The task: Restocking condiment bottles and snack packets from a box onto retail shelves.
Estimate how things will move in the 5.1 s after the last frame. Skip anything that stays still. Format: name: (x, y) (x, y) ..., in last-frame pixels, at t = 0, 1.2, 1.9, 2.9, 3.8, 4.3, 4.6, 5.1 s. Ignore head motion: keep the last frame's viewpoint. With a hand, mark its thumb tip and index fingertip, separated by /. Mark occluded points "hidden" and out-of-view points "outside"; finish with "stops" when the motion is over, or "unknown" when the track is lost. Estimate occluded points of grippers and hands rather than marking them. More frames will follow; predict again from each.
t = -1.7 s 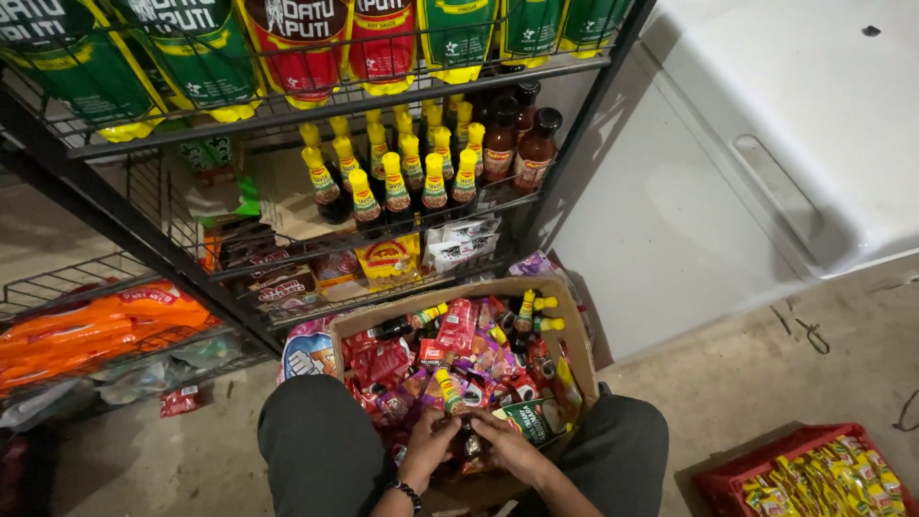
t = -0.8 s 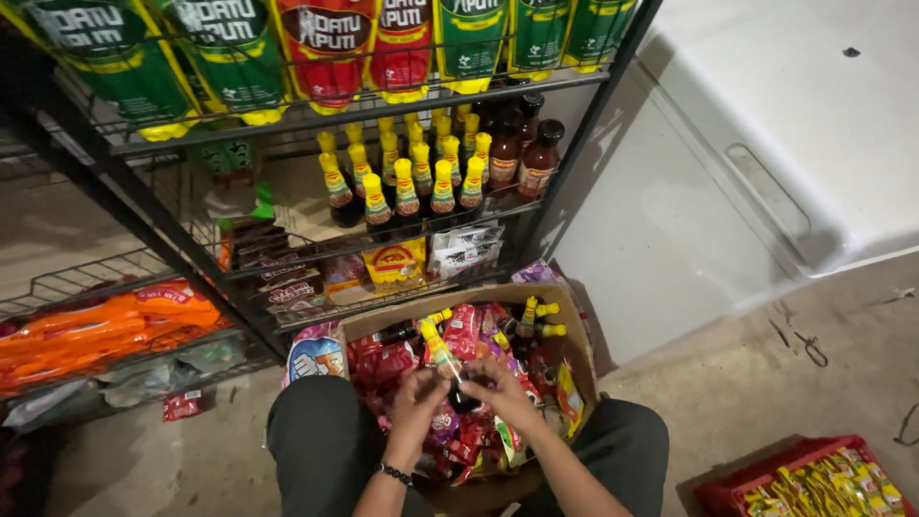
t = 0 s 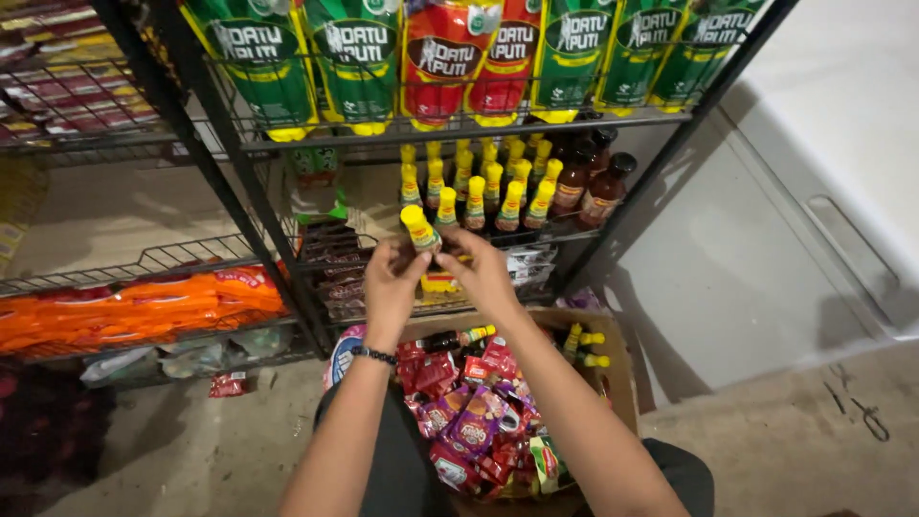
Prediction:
yellow-capped Maggi seasoning bottle: (424, 240) (414, 223) (425, 214) stops
left hand: (426, 254)/(416, 244) (414, 244)/(402, 230) (419, 248)/(400, 230) (519, 460)/(521, 441) (519, 466)/(509, 454) (549, 396)/(546, 392) (564, 375)/(558, 373) (570, 351)/(563, 335)
right hand: (438, 257)/(441, 230) (429, 255)/(428, 219) (441, 285)/(443, 252) (527, 468)/(526, 458) (528, 442)/(527, 437) (602, 388)/(599, 380) (590, 368)/(591, 354) (581, 362)/(589, 338)

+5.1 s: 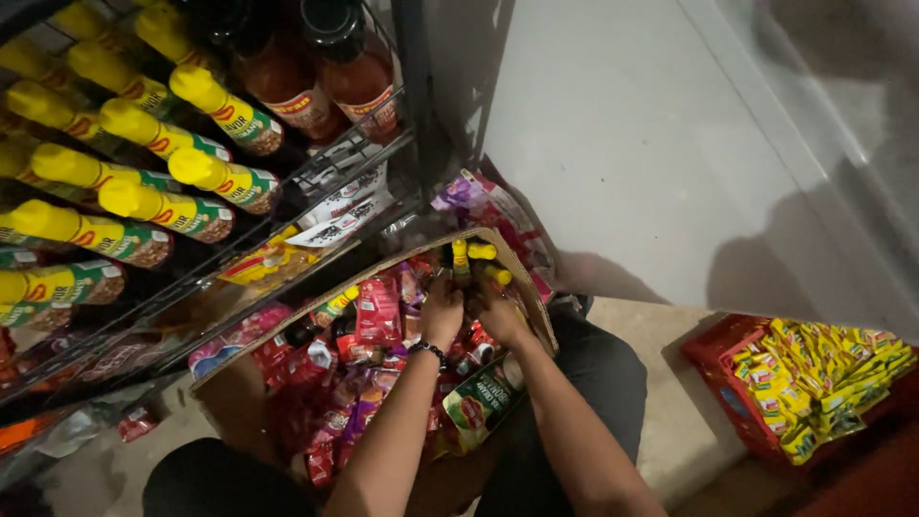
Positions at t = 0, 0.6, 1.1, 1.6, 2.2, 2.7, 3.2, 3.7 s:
yellow-capped Maggi seasoning bottle: (461, 267) (457, 276) (423, 378) (408, 442) (279, 440) (17, 367) (1, 259) hidden
left hand: (458, 290)/(448, 271) (462, 306)/(457, 289) (420, 429)/(404, 393) (415, 505)/(390, 453) (278, 486)/(272, 453) (5, 409)/outside outside (16, 276)/(7, 242)
right hand: (471, 301)/(475, 267) (461, 308)/(469, 273) (430, 410)/(444, 368) (395, 449)/(404, 432) (270, 458)/(284, 411) outside outside (14, 241)/(14, 210)

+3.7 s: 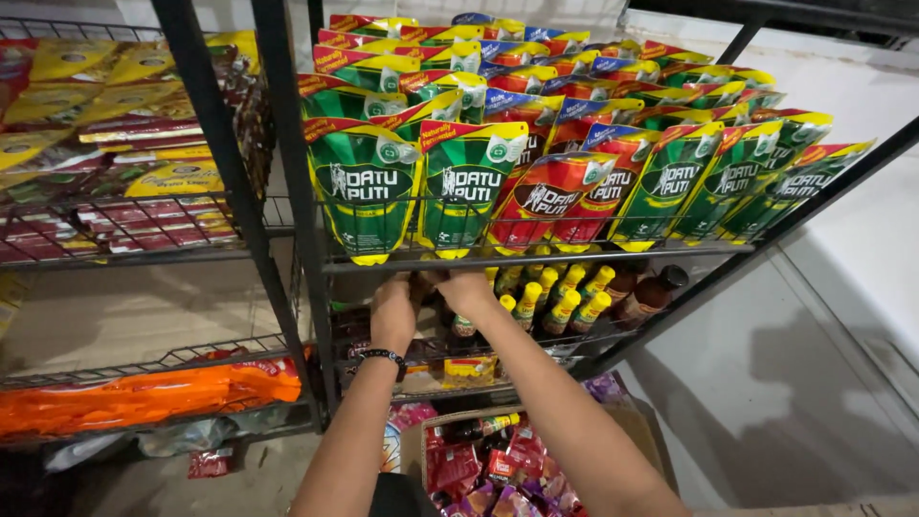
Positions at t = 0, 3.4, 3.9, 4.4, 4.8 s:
right hand: (425, 273)/(430, 257) outside outside outside (631, 484)/(629, 475)

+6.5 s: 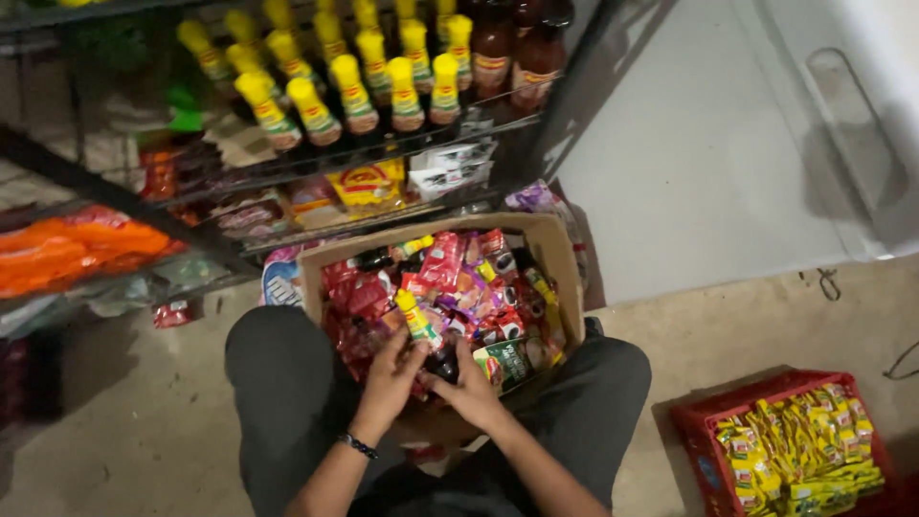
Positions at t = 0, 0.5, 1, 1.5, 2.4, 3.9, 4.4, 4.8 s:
yellow-capped Maggi seasoning bottle: (424, 330) (418, 351) (425, 360) (390, 341) (203, 118) (233, 101) (240, 104) (247, 95)
left hand: (423, 345)/(420, 325) (411, 364)/(416, 348) (428, 376)/(423, 355) (401, 355)/(398, 343) (216, 139)/(193, 114) (245, 139)/(245, 118) (255, 139)/(247, 113) (239, 135)/(206, 101)
right hand: (423, 377)/(442, 332) (422, 381)/(438, 350) (452, 359)/(437, 366) (415, 347)/(418, 335) (241, 130)/(243, 100) (258, 147)/(245, 87) (259, 166)/(257, 115) (421, 307)/(424, 281)

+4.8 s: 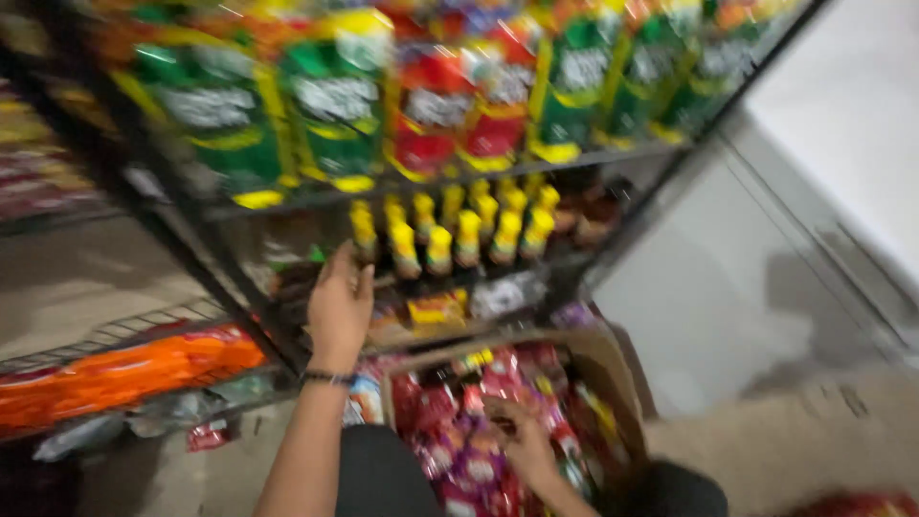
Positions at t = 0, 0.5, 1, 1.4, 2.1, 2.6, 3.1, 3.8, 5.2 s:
yellow-capped Maggi seasoning bottle: (581, 393) (581, 393) (581, 393) (581, 393) (603, 400) (608, 457) (557, 452) (421, 318) (388, 275)
left hand: (370, 267)/(348, 241) (557, 467)/(549, 447) (579, 428)/(573, 410) (586, 423)/(594, 397) (586, 410)/(585, 388) (618, 478)/(596, 449) (552, 467)/(535, 452) (420, 338)/(403, 311) (381, 292)/(374, 276)
right hand: (488, 420)/(489, 394) (557, 493)/(551, 486) (582, 422)/(577, 415) (589, 411)/(576, 401) (613, 418)/(608, 415) (636, 433)/(614, 425) (566, 471)/(565, 453) (431, 336)/(436, 305) (397, 289)/(399, 265)

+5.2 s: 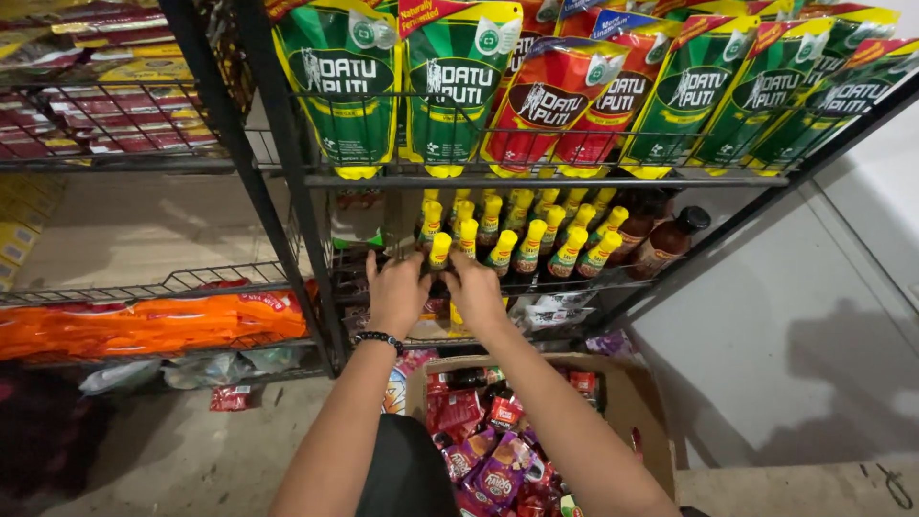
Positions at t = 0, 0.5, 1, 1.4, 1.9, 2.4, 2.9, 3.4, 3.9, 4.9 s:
yellow-capped Maggi seasoning bottle: (480, 376) (480, 376) (480, 376) (480, 376) (480, 376) (480, 376) (480, 376) (490, 370) (504, 398) (537, 473)
left hand: (427, 276)/(422, 260) (444, 306)/(424, 274) outside outside outside (524, 483)/(513, 472) (493, 395)/(487, 383) (464, 384)/(456, 365) (486, 404)/(467, 379) (534, 498)/(522, 482)
right hand: (444, 275)/(449, 253) (489, 363)/(489, 337) outside outside outside (530, 483)/(524, 464) (516, 406)/(515, 379) (508, 379)/(524, 362) (525, 401)/(542, 391) (552, 475)/(537, 456)

